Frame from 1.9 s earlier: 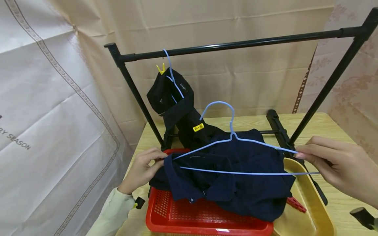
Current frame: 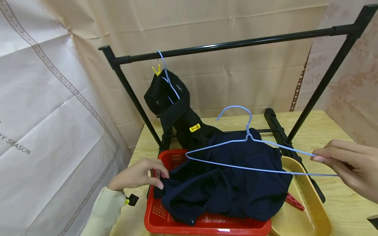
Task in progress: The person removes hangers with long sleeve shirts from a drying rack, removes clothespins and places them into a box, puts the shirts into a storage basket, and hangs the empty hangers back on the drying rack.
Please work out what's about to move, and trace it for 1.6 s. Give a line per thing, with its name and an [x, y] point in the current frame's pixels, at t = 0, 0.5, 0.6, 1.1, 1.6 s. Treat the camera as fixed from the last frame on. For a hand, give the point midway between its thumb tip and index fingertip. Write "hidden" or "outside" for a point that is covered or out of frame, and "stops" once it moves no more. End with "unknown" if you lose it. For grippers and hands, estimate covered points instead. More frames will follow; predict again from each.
light blue wire hanger: [252, 146] [254, 147] [253, 147] [255, 148] [258, 150]
left hand: [167, 181] [149, 143] [145, 138] [138, 119] [141, 112]
right hand: [317, 158] [320, 161] [321, 162] [323, 163] [325, 165]

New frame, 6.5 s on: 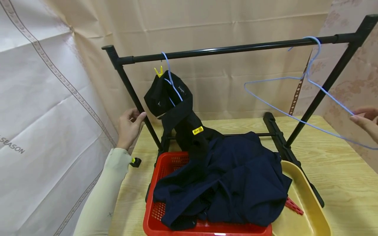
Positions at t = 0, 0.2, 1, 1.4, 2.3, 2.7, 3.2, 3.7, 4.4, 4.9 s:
navy blue shirt: [227, 184] [227, 184] [227, 184] [228, 182] [225, 181] [222, 180] [211, 186] [205, 188] [207, 189] [204, 194]
left hand: [144, 113] [144, 113] [162, 142] [183, 177] [182, 174] [179, 172] [181, 168] [187, 175] [192, 168] [190, 172]

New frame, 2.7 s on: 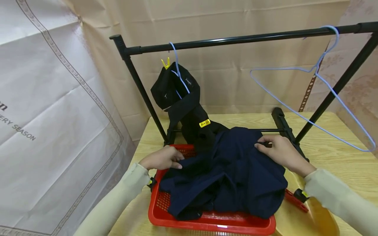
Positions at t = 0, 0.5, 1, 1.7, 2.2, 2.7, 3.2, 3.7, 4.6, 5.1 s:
navy blue shirt: [227, 174] [217, 179] [210, 181] [212, 182] [209, 187] [208, 193] [209, 194] [210, 193] [209, 194] [211, 190]
left hand: [185, 165] [187, 161] [192, 168] [198, 162] [196, 165] [192, 172] [193, 186] [188, 192] [187, 194] [188, 189]
right hand: [255, 145] [224, 169] [223, 195] [234, 131] [228, 140] [224, 186] [224, 160] [225, 140] [226, 206] [228, 198]

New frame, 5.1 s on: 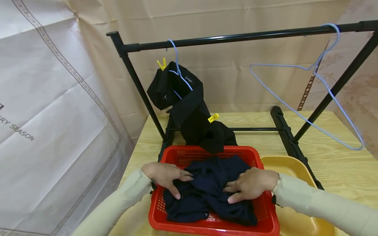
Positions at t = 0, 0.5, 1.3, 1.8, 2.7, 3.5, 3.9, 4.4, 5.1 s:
left hand: [188, 188] [185, 181] [188, 176] [182, 160] [157, 122] [143, 102] [147, 101] stops
right hand: [228, 197] [227, 199] [226, 192] [229, 177] [235, 163] [233, 159] [233, 160] [232, 161] [227, 141]

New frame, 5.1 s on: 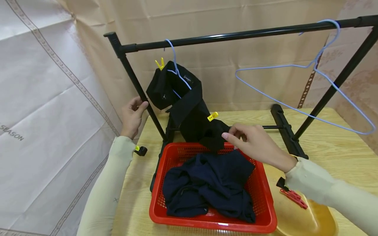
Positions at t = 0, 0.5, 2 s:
right hand: [227, 140] [219, 132] unknown

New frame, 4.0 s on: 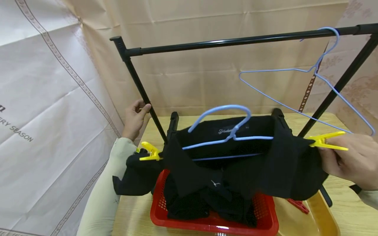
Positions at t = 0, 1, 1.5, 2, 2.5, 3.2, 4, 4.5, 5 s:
black collared shirt: [226, 156] [218, 176] [218, 177] [218, 177] [220, 176] [220, 175] [218, 173] stops
light blue wire hanger: [228, 127] [210, 156] [210, 156] [210, 156] [213, 152] [212, 149] [210, 150] [209, 150] [207, 152]
yellow clothespin: [314, 145] [276, 161] [275, 163] [274, 162] [277, 161] [276, 158] [272, 158] [268, 159] [269, 163]
yellow clothespin: [159, 135] [161, 164] [163, 164] [165, 163] [170, 158] [162, 154] stops
left hand: [151, 103] [151, 103] [151, 103] [151, 117] [161, 153] [160, 167] [157, 168] [155, 165] [153, 164]

